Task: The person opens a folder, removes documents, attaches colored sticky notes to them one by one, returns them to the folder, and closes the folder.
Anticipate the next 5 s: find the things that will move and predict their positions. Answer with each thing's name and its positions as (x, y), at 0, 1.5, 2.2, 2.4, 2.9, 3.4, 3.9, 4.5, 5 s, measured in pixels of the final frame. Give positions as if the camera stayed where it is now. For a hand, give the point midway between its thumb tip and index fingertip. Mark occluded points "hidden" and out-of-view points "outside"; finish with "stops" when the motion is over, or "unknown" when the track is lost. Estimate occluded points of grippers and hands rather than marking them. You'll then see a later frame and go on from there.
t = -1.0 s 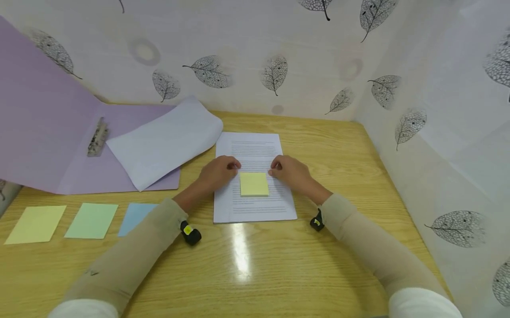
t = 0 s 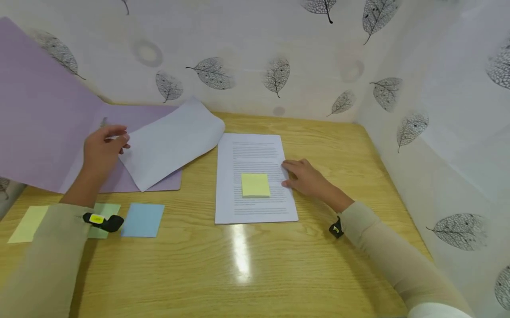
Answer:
left hand: (128, 132) (127, 137) (126, 135) (128, 135) (151, 145) (193, 162) (246, 172) (273, 189) (248, 172)
right hand: (282, 173) (282, 175) (282, 175) (282, 175) (282, 175) (282, 175) (282, 174) (284, 162) (284, 167)

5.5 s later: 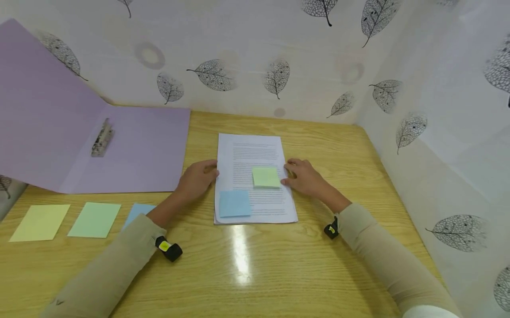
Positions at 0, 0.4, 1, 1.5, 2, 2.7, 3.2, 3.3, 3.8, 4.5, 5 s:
stapled white printed document: (253, 178) (254, 177) (255, 177) (255, 172) (257, 163) (258, 167) (267, 169) stops
purple folder with metal clip: (90, 141) (90, 141) (90, 141) (90, 141) (90, 141) (90, 141) (90, 141) (90, 141) (90, 141) (89, 142) (109, 146)
left hand: (218, 165) (220, 162) (222, 161) (221, 161) (217, 156) (203, 161) (99, 159) (74, 160) (6, 172) (20, 166) (54, 175)
right hand: (283, 173) (283, 173) (283, 173) (285, 168) (290, 159) (292, 161) (300, 164) stops

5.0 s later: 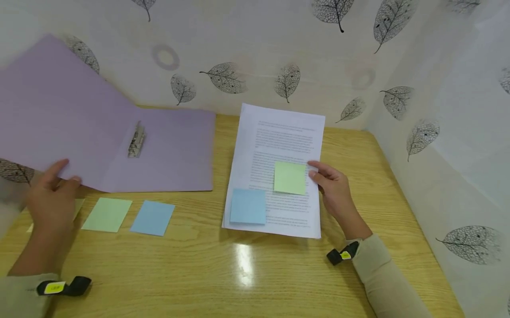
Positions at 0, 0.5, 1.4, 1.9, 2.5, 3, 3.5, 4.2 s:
stapled white printed document: (277, 170) (288, 165) (282, 170) (278, 174) (276, 180) stops
purple folder with metal clip: (124, 143) (151, 146) (208, 162) (228, 169) (232, 170) (235, 177) stops
left hand: (71, 168) (109, 172) (179, 189) (201, 200) (206, 202) (215, 199) (274, 146) (256, 128)
right hand: (309, 167) (319, 164) (311, 167) (305, 169) (302, 172) (303, 175) stops

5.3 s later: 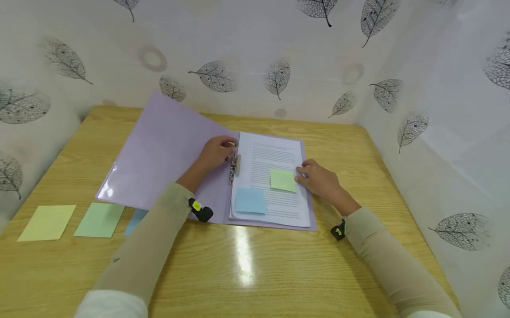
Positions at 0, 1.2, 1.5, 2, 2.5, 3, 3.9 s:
left hand: (235, 146) (230, 163) (230, 162) (231, 168) (232, 174) (232, 176) (220, 161)

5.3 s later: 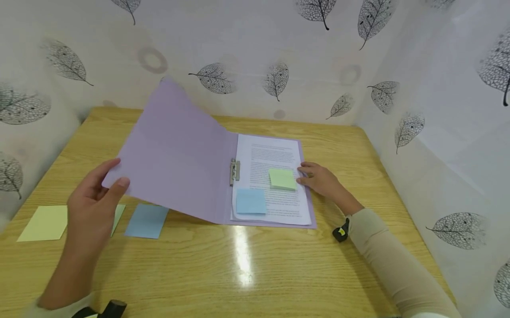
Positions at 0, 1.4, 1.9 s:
purple folder with metal clip: (224, 172) (275, 172) (274, 176)
left hand: (122, 171) (248, 206) (250, 204)

